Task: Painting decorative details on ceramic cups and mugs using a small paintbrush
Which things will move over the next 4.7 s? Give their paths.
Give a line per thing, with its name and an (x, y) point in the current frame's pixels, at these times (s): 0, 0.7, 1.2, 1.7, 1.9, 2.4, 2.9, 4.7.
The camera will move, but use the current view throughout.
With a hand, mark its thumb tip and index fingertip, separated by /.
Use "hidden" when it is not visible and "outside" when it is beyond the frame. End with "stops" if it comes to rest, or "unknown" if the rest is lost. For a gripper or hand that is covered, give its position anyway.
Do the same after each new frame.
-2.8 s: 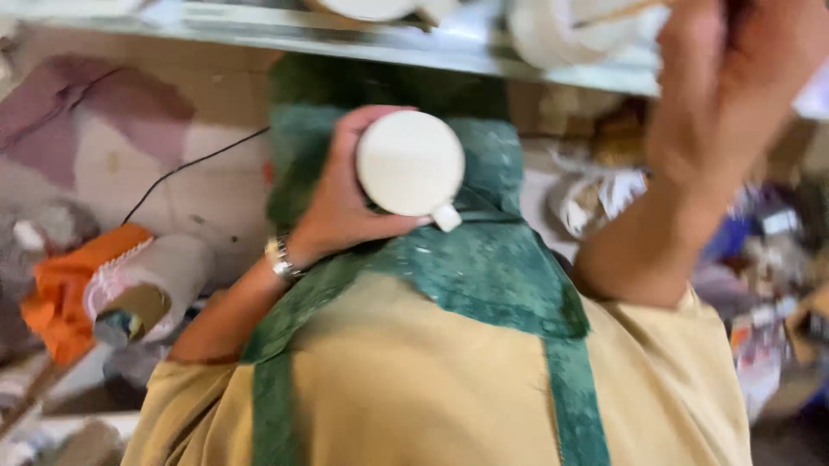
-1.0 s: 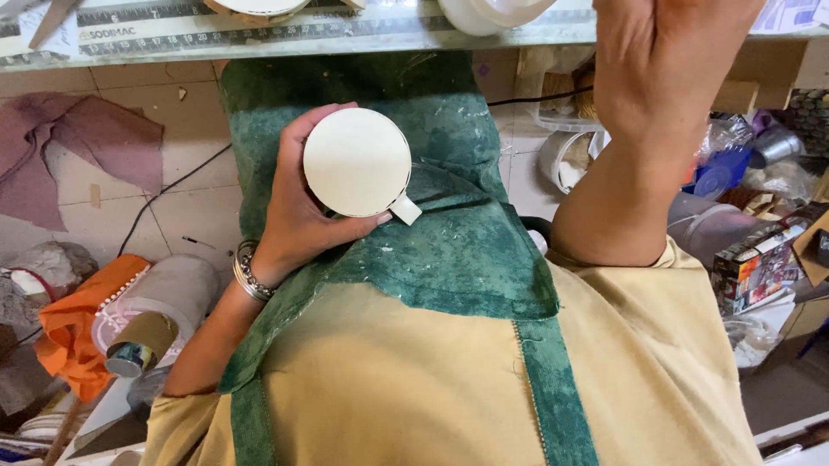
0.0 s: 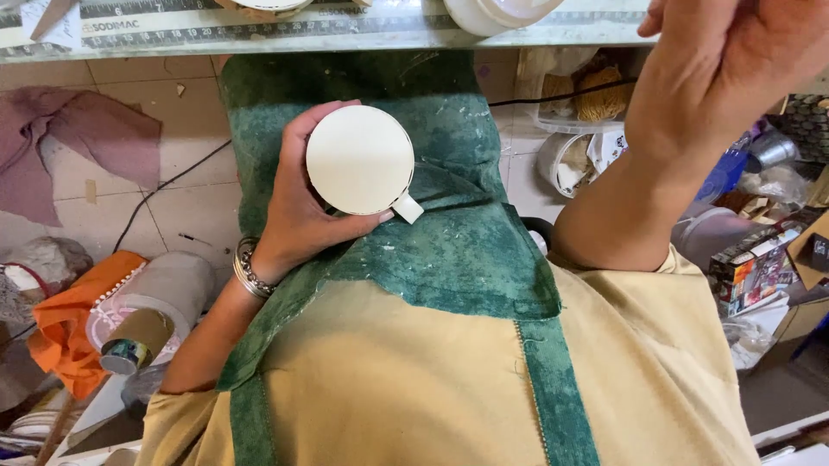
white cup with blue floral band: (360, 159) (361, 160) (360, 159) (328, 129) (337, 124) (355, 120) (361, 119) (355, 125)
small wooden paintbrush: hidden hidden hidden (697, 124) (524, 158) (482, 212) (506, 178) (518, 117)
left hand: (382, 217)/(335, 111) (382, 218)/(338, 109) (384, 216)/(336, 108) (362, 178)/(273, 75) (369, 178)/(275, 76) (388, 177)/(289, 74) (390, 174)/(296, 77) (379, 180)/(294, 80)

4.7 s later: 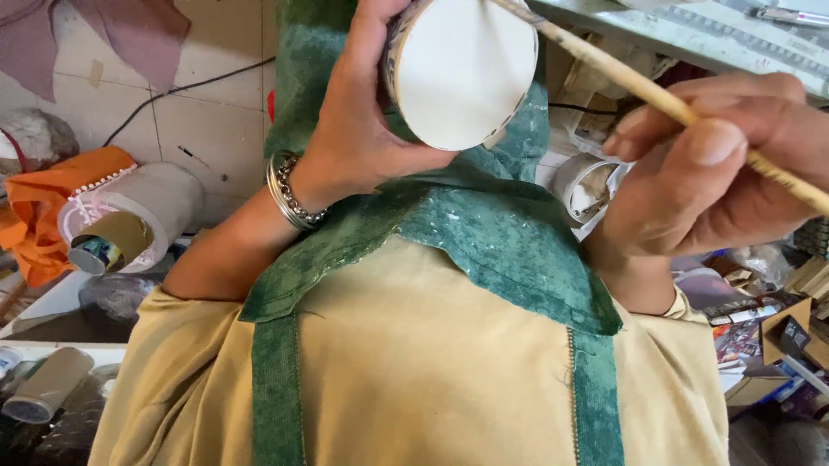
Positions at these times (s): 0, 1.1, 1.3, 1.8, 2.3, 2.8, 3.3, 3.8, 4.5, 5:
white cup with blue floral band: (462, 70) (435, 45) (432, 33) (401, 29) (414, 54) (422, 54) (413, 48) (423, 51) (436, 55) (427, 48)
small wooden paintbrush: (674, 106) (645, 199) (647, 188) (726, 63) (651, 164) (654, 126) (611, 197) (663, 107) (656, 89) (656, 117)
left hand: (461, 139)/outside (454, 115)/outside (449, 119)/outside (424, 130)/outside (425, 125)/outside (433, 130)/outside (435, 123)/outside (436, 125)/outside (445, 134)/outside (437, 120)/outside
right hand: (718, 128)/(670, 129) (679, 216)/(644, 218) (697, 188)/(658, 197) (782, 146)/(764, 114) (649, 182)/(625, 168) (675, 146)/(644, 130) (614, 208)/(606, 185) (696, 135)/(668, 116) (694, 111)/(664, 103) (689, 146)/(669, 146)

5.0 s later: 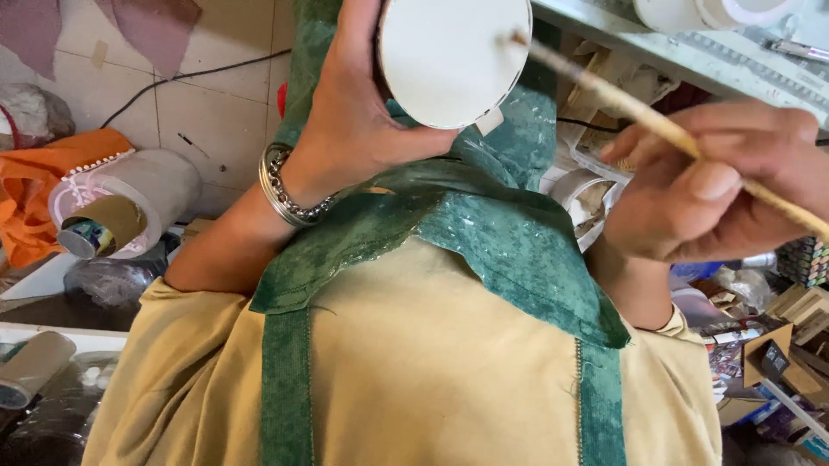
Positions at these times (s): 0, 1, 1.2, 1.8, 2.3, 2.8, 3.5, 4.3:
white cup with blue floral band: (455, 54) (472, 71) stops
small wooden paintbrush: (680, 137) (616, 129) (639, 135) (630, 169) (621, 154) (639, 156) (645, 99) (665, 112)
left hand: (457, 126)/outside (468, 139)/(443, 1) (473, 138)/(445, 0) (475, 143)/outside (474, 143)/(440, 3) stops
right hand: (712, 167)/(689, 166) (629, 137)/(612, 130) (603, 175)/(636, 139) (645, 169)/(599, 166) (632, 146)/(606, 144) (675, 143)/(644, 156) (655, 116)/(655, 101) (705, 113)/(688, 109)

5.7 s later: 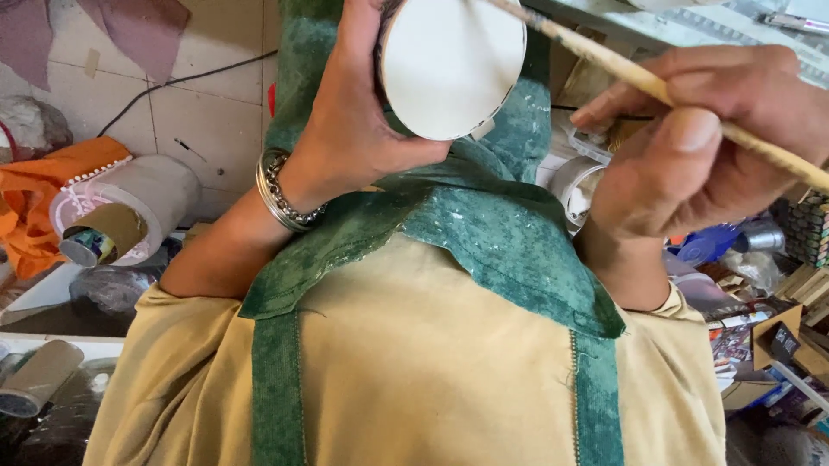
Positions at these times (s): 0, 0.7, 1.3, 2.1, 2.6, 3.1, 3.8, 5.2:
white cup with blue floral band: (452, 62) (439, 62) (440, 65) (448, 76) (441, 74) (416, 52) (425, 59) (454, 68)
small wooden paintbrush: (674, 96) (675, 120) (651, 130) (696, 62) (711, 52) (683, 97) (652, 148) (706, 123)
left hand: (455, 134)/outside (444, 126)/outside (467, 138)/outside (470, 152)/(435, 14) (443, 147)/outside (315, 18)/(456, 47) (426, 94)/outside (457, 127)/(438, 43)
right hand: (700, 119)/(654, 112) (713, 123)/(662, 135) (720, 131)/(684, 129) (784, 52)/(726, 69) (793, 65)/(742, 60) (747, 97)/(699, 91) (707, 171)/(674, 149) (764, 138)/(749, 138)

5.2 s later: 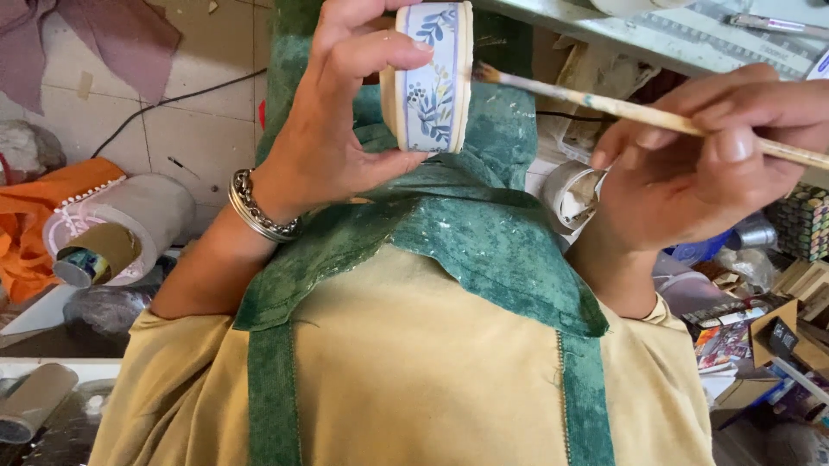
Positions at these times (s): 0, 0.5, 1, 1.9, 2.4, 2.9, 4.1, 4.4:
white cup with blue floral band: (429, 78) (243, 16) hidden hidden hidden hidden hidden hidden
small wooden paintbrush: (667, 120) (739, 135) (813, 151) outside (781, 25) outside (611, 177) (656, 122)
white cup with brownish patterned band: hidden hidden hidden outside outside outside (451, 59) (445, 59)
left hand: (437, 134)/(410, 54) (311, 21)/outside outside outside outside (411, 76)/outside (464, 119)/outside (452, 124)/outside
right hand: (721, 132)/(708, 133) (816, 209)/(799, 142) (817, 179)/(759, 118) outside/(801, 41) (780, 2)/outside outside/(791, 53) (628, 176)/(623, 166) (661, 152)/(669, 104)

